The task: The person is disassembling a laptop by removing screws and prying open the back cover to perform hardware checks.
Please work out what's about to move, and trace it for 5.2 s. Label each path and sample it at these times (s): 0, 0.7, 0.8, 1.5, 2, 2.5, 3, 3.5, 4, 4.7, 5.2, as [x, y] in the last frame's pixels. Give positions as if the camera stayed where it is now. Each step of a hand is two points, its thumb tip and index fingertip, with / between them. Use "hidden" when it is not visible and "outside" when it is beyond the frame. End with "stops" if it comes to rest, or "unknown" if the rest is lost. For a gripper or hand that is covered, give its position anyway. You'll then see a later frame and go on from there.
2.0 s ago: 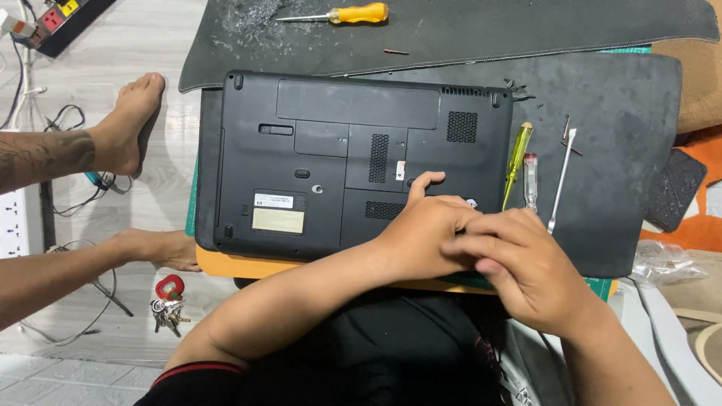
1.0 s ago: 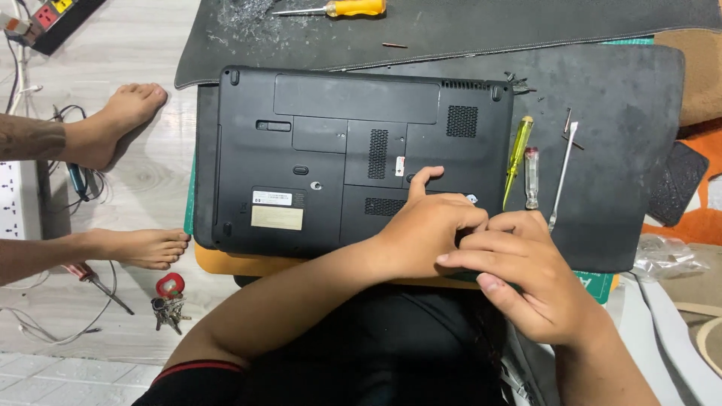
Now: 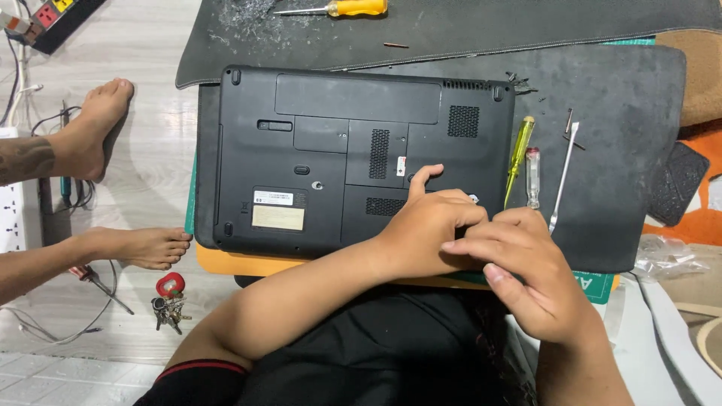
left hand: [473, 247]/[471, 238] [462, 251]/[471, 253] [468, 248]/[471, 243] [469, 264]/[479, 252] [464, 256]/[476, 254] [465, 250]/[476, 249] [482, 259]/[472, 247] [477, 258]/[477, 241] [474, 262]/[486, 248] [475, 255]/[479, 255] [474, 259]/[483, 257]
right hand: [488, 279]/[452, 255] [483, 282]/[444, 260] [484, 281]/[445, 259] [487, 290]/[450, 262] [487, 286]/[450, 258] [485, 281]/[448, 255] [493, 276]/[456, 253] [490, 275]/[458, 251] [507, 280]/[487, 256] [516, 278]/[486, 244] [497, 276]/[479, 248]

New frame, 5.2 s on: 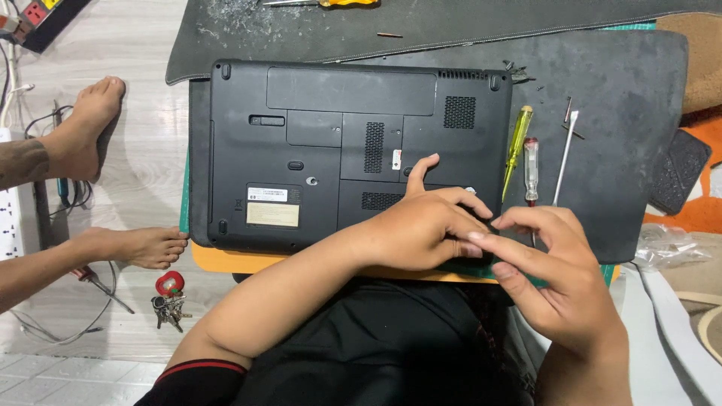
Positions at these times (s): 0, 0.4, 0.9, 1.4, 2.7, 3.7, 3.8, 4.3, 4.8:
left hand: [472, 251]/[481, 250] [475, 248]/[483, 243] [477, 249]/[473, 238] [482, 261]/[459, 240] [483, 256]/[478, 228] [474, 245]/[479, 240] [478, 253]/[477, 238] [436, 180]/[431, 149] [428, 173]/[424, 147]
right hand: [495, 268]/[477, 240] [498, 259]/[474, 232] [495, 253]/[486, 228] [496, 260]/[476, 241] [490, 254]/[475, 234] [493, 250]/[482, 227] [497, 252]/[480, 223] [520, 264]/[499, 240] [483, 254]/[487, 224]

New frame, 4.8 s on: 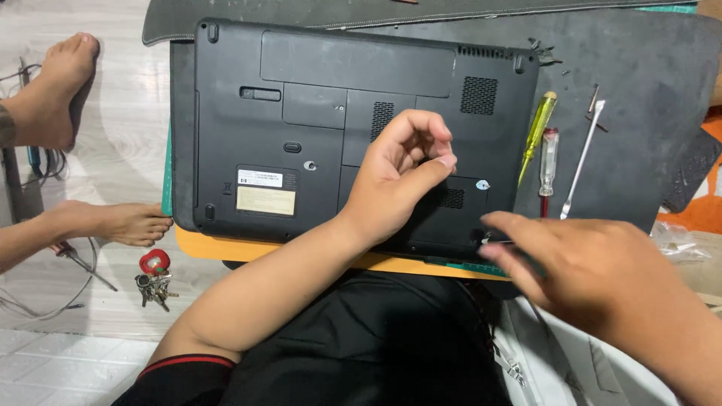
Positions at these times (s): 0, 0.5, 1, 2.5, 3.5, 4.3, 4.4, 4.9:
black precision screwdriver with blue cap: [500, 241] [488, 244] hidden [494, 240] [528, 243] [562, 175] [556, 176] [545, 180]
left hand: [448, 167]/[447, 138] [449, 169]/[448, 144] [460, 331]/[477, 318] [477, 252]/[507, 229] [464, 224]/[507, 204] [424, 222]/[443, 169] stops
right hand: [499, 256]/[506, 224] [518, 275]/[507, 261] [518, 261]/[491, 240] [498, 260]/[496, 256] [520, 254]/[515, 243] [539, 176]/[571, 165] [534, 175]/[564, 167] [521, 182]/[546, 175]

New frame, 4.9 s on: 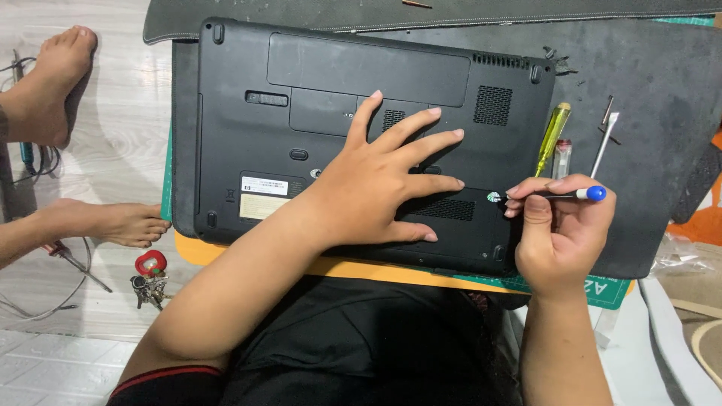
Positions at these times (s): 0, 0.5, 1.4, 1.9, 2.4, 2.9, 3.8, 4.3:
black precision screwdriver with blue cap: [557, 196] [585, 192] [580, 193] [569, 201] [541, 201] [550, 201] [567, 199] [542, 207]
left hand: [430, 239]/[455, 182] [449, 218]/[469, 179] [460, 139]/[459, 133] [441, 134]/[453, 133] [477, 163]/[522, 142] [541, 159]/[529, 160] [550, 183]/[518, 164] [436, 140]/[456, 131]
right hand: [531, 196]/[558, 191] [569, 190]/[593, 186] [563, 193]/[589, 184] [543, 198]/[570, 193] [534, 204]/[530, 199] [523, 201]/[535, 197] [547, 215]/[559, 203] [542, 209]/[568, 218]

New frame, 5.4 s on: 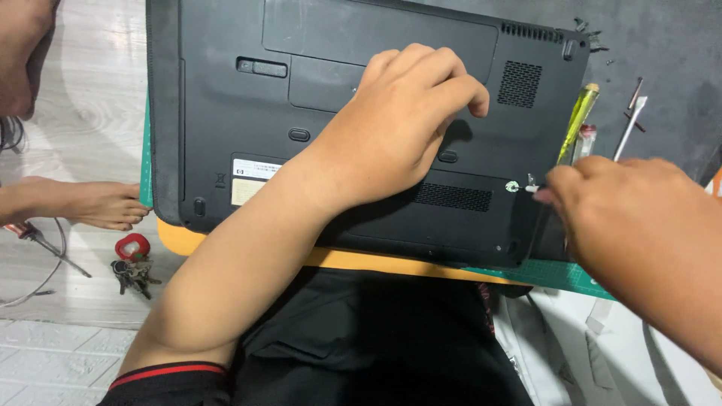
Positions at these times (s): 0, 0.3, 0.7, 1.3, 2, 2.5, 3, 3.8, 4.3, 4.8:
black precision screwdriver with blue cap: [538, 189] [536, 189] [532, 189] [561, 177] [560, 184] [566, 170] [569, 179] [568, 188] [573, 182] [574, 178]
left hand: [441, 124]/[475, 113] [449, 125]/[476, 118] [462, 137]/[475, 139] [539, 184]/[543, 177] [552, 202]/[537, 176] [561, 188]/[537, 173] [553, 191]/[541, 173] [529, 195]/[577, 178] [541, 180]/[583, 159] [548, 192]/[542, 178]
right hand: [555, 200]/[579, 202] [556, 212]/[538, 191] [565, 209]/[546, 185] [576, 183]/[580, 160] [598, 184]/[582, 186] [594, 170]/[581, 166] [586, 185]/[583, 167] [580, 190]/[582, 175] [584, 179]/[585, 159] [587, 179]/[593, 153]

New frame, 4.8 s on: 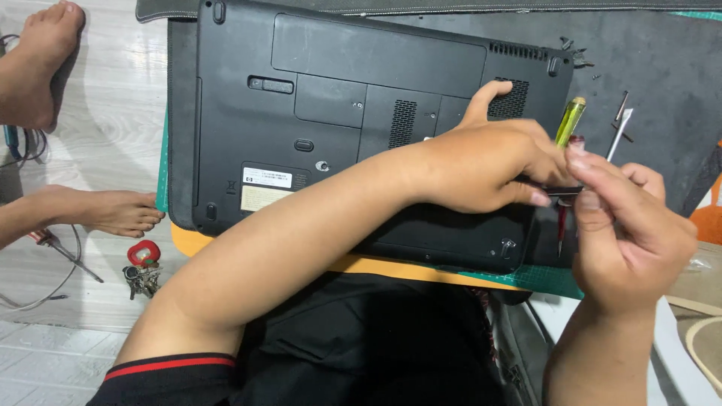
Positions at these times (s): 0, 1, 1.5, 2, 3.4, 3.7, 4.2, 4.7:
left hand: [539, 203]/[533, 191] [541, 208]/[519, 189] [548, 218]/[527, 184] [548, 216]/[543, 176] [537, 205]/[527, 184] [539, 200]/[536, 202] [534, 205]/[547, 197] [534, 206]/[539, 205]
right hand: [576, 191]/[580, 167] [557, 195]/[560, 169] [568, 193]/[571, 171] [567, 190]/[572, 165] [576, 206]/[593, 168] [549, 217]/[566, 183] [551, 205]/[569, 170] [558, 205]/[564, 172]

